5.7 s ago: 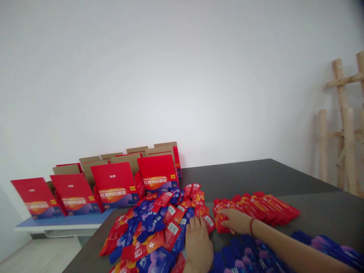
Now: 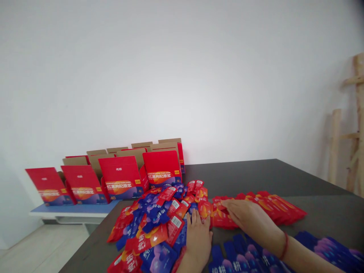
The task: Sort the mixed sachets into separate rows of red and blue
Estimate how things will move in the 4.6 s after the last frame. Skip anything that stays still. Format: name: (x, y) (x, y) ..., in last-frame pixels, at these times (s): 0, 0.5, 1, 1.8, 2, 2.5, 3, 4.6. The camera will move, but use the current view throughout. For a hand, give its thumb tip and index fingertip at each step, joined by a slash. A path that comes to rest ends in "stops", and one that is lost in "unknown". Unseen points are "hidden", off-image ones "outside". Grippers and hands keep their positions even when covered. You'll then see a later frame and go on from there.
red sachet: (223, 210) (216, 216) (220, 216) (232, 213) hidden hidden hidden hidden
red sachet: (205, 212) (206, 215) (186, 213) (206, 214) (207, 215) (204, 214) (206, 221) (220, 210)
left hand: (212, 231)/(207, 216) (199, 221)/(205, 215) (190, 218)/(194, 207) (195, 221)/(203, 213) (198, 218)/(204, 215) (193, 205)/(197, 214) (197, 209)/(196, 217) (195, 211)/(200, 219)
right hand: (230, 211)/(220, 207) (221, 224)/(215, 217) (223, 227)/(216, 221) (237, 223)/(226, 216) (234, 222)/(223, 210) (215, 223)/(207, 220) (206, 226)/(205, 220) (220, 215)/(216, 202)

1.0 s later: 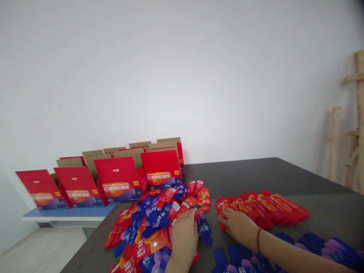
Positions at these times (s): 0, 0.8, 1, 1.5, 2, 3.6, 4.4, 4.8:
red sachet: (222, 218) (235, 214) hidden hidden hidden hidden hidden hidden
red sachet: (188, 215) (208, 216) (210, 217) (206, 216) (209, 224) (223, 211) (224, 216) hidden
row of red sachets: (263, 209) (271, 207) (270, 206) stops
left hand: (192, 220)/(196, 208) (198, 223)/(205, 215) (200, 221)/(206, 217) (195, 207)/(199, 216) (199, 211)/(198, 219) (197, 213)/(202, 221) stops
right hand: (226, 228)/(219, 222) (241, 224)/(228, 217) (237, 223)/(225, 211) (218, 225)/(210, 222) (209, 229)/(208, 222) (223, 216)/(218, 203) (213, 209)/(211, 199) (199, 201)/(202, 195)

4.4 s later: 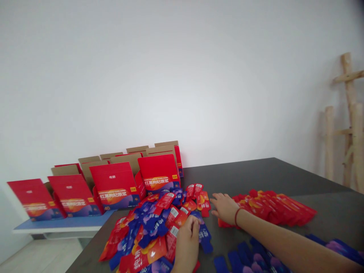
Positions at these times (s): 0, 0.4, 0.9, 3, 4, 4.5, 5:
red sachet: (203, 202) (201, 199) hidden (222, 216) (220, 216) hidden hidden
left hand: (197, 220)/(202, 227) (196, 221)/(201, 229) (191, 213)/(196, 223) (188, 214)/(187, 208) (192, 219)/(193, 212) (192, 222)/(193, 215) (192, 222)/(191, 211)
right hand: (213, 213)/(211, 203) (198, 205)/(201, 199) unknown

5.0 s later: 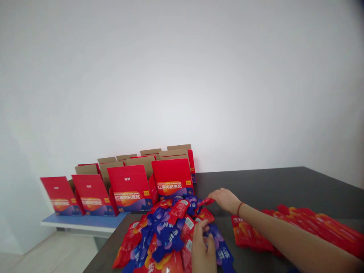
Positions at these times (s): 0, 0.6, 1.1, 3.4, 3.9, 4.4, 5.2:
pair of red sachets: (207, 201) outside outside (239, 220) (246, 219) (251, 216) (247, 219)
row of red sachets: (299, 231) (299, 231) (299, 231) (290, 231) (287, 228) (289, 223) (292, 223)
left hand: (210, 236)/(207, 222) (217, 239)/(215, 251) outside/(201, 258) (253, 237)/(238, 215) (276, 253)/(256, 217) (277, 250)/(256, 212) (270, 251)/(248, 219)
right hand: (214, 201)/(208, 201) (222, 256)/(214, 246) outside/(214, 260) (288, 209)/(287, 203) (291, 224)/(294, 212) unknown

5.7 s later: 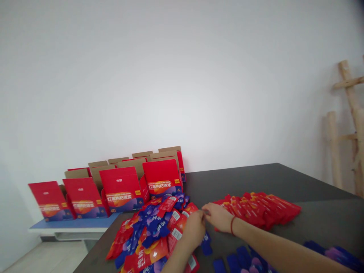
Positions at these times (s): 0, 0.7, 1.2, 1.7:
blue sachet: (202, 230) (203, 225) (205, 226) (212, 243)
right hand: (206, 215)/(202, 213) (210, 226)/(206, 225) (205, 209)/(201, 208) (202, 220)/(211, 231)

